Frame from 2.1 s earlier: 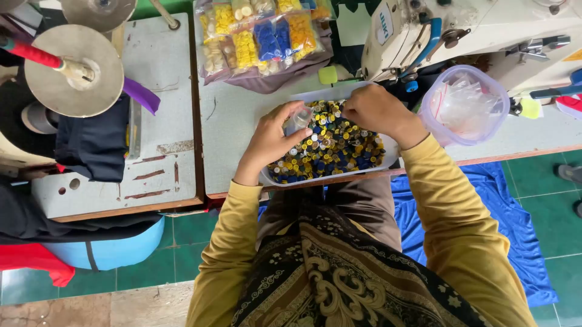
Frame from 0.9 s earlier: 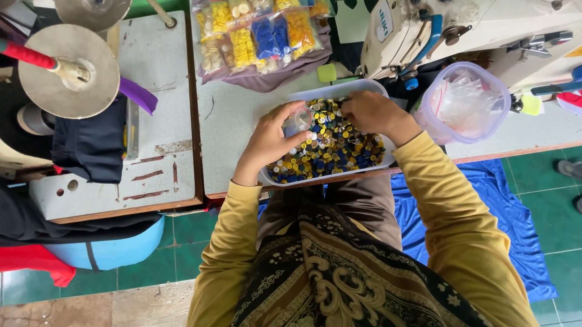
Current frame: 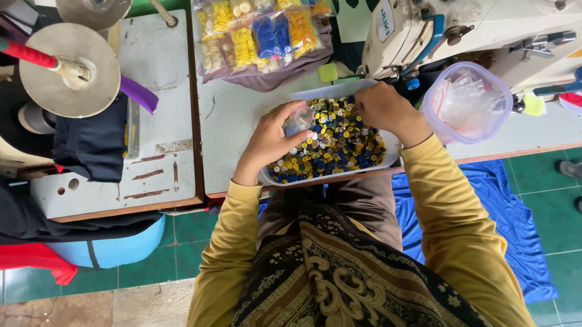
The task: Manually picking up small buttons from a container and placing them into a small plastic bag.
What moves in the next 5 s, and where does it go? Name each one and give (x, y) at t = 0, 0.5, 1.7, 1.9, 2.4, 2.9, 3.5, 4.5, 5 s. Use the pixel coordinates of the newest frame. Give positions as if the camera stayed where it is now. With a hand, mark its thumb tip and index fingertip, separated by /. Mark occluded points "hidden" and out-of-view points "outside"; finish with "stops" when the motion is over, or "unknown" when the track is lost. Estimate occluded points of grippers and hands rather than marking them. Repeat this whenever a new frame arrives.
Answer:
right hand: (361, 105)/(362, 107) (353, 103)/(353, 106) (341, 114)/(324, 115) (345, 107)/(343, 109) (333, 117)/(331, 117) (353, 115)/(348, 115) (314, 114)/(310, 112) (320, 108)/(318, 107) (304, 117)/(302, 114)

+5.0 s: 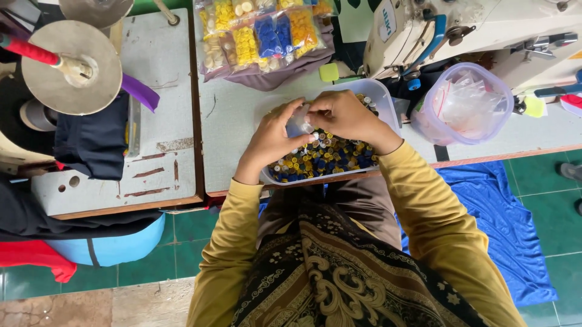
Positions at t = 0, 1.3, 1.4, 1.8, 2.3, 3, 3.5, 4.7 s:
left hand: (313, 138)/(302, 100) (309, 132)/(303, 100) (310, 131)/(304, 100) (310, 131)/(303, 100) (312, 136)/(307, 102) (309, 127)/(299, 97) (309, 127)/(300, 98) (311, 134)/(308, 101)
right hand: (306, 116)/(304, 114) (325, 136)/(323, 137) (324, 140)/(321, 147) (325, 144)/(327, 145) (324, 116)/(321, 117) (326, 165)/(309, 162) (331, 118)/(323, 119) (313, 108)/(305, 108)

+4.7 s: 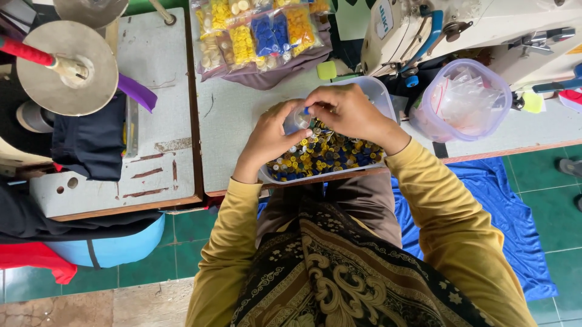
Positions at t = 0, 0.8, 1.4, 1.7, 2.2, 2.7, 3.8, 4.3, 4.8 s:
right hand: (312, 107)/(304, 107) (340, 115)/(337, 118) (345, 124)/(346, 124) (326, 111)/(323, 112) (364, 122)/(363, 110) (347, 120)/(341, 105) (343, 116)/(343, 115) (340, 118)/(341, 117) (342, 108)/(343, 106)

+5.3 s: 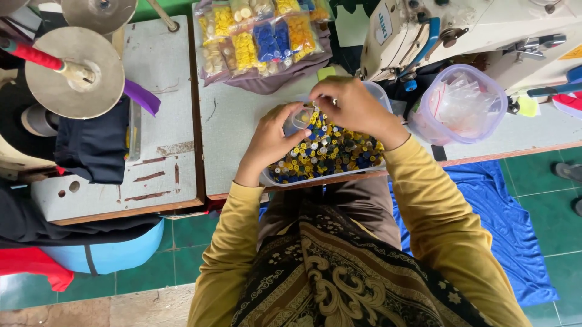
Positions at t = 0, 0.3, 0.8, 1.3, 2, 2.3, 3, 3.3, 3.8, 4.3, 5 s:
small clear plastic bag: (298, 119) (298, 119) (297, 118) (298, 119) (295, 117) (296, 117) (296, 117) (295, 117) (295, 119) (293, 114) (289, 109)
left hand: (309, 132)/(303, 104) (309, 132)/(302, 103) (308, 131)/(301, 102) (308, 131)/(302, 104) (308, 128)/(300, 101) (308, 129)/(301, 101) (307, 128)/(300, 101) (308, 129)/(299, 101) (307, 131)/(300, 103) (304, 123)/(296, 99) (301, 115)/(288, 91)
right hand: (318, 100)/(309, 101) (324, 119)/(323, 118) (324, 124)/(319, 128) (315, 115)/(317, 113) (307, 132)/(304, 122) (319, 122)/(313, 124) (319, 122)/(316, 120) (317, 123)/(316, 121) (308, 117)/(301, 118) (314, 138)/(308, 133) (309, 153)/(305, 148)

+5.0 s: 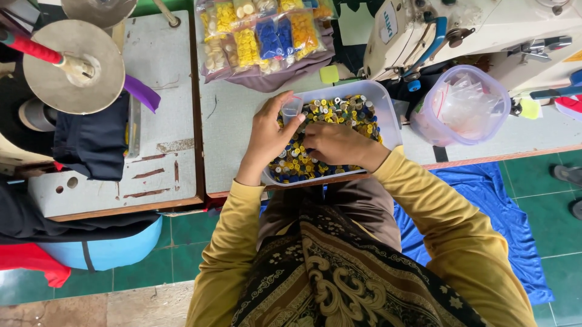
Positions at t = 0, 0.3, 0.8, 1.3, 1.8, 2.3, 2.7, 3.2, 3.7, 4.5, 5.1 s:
left hand: (303, 115)/(291, 90) (304, 117)/(293, 92) (304, 118)/(299, 96) (292, 107)/(285, 86) (289, 105)/(284, 87) (305, 121)/(302, 101) (299, 118)/(295, 101) (289, 110)/(284, 90) (286, 109)/(283, 90) (293, 111)/(284, 90) (292, 112)/(283, 91)
right hand: (310, 153)/(306, 147) (315, 129)/(312, 128) (314, 102)/(303, 103) (281, 163)/(269, 155) (323, 132)/(317, 125) (336, 114)/(335, 116) (335, 116)/(333, 113) (298, 150)/(287, 132) (310, 139)/(304, 129) (315, 124)/(312, 124) (303, 131)/(302, 129)

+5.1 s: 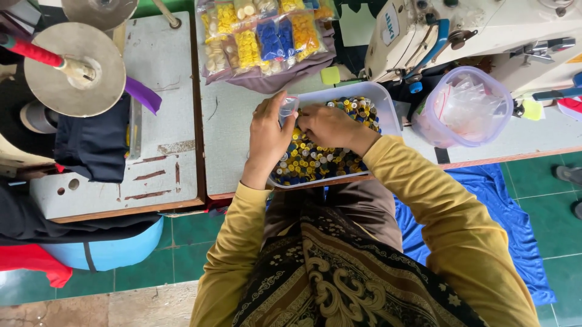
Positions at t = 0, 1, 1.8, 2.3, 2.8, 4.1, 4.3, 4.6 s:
small clear plastic bag: (288, 107) (289, 108) (292, 115) (286, 103) (286, 105) (288, 107) (292, 108) (297, 118)
small blue button: hidden hidden hidden hidden hidden (305, 152) (308, 132) (298, 116)
left hand: (294, 112)/(285, 92) (296, 115)/(286, 93) (301, 120)/(295, 97) (294, 110)/(283, 86) (295, 113)/(282, 86) (296, 114)/(286, 90) (299, 116)/(290, 92) (304, 126)/(299, 104)
right hand: (305, 132)/(304, 129) (307, 131)/(310, 127) (301, 109)/(303, 113) (309, 144)/(303, 150) (300, 143)/(289, 142) (305, 147)/(301, 149) (310, 127)/(305, 130) (303, 103)/(298, 107)

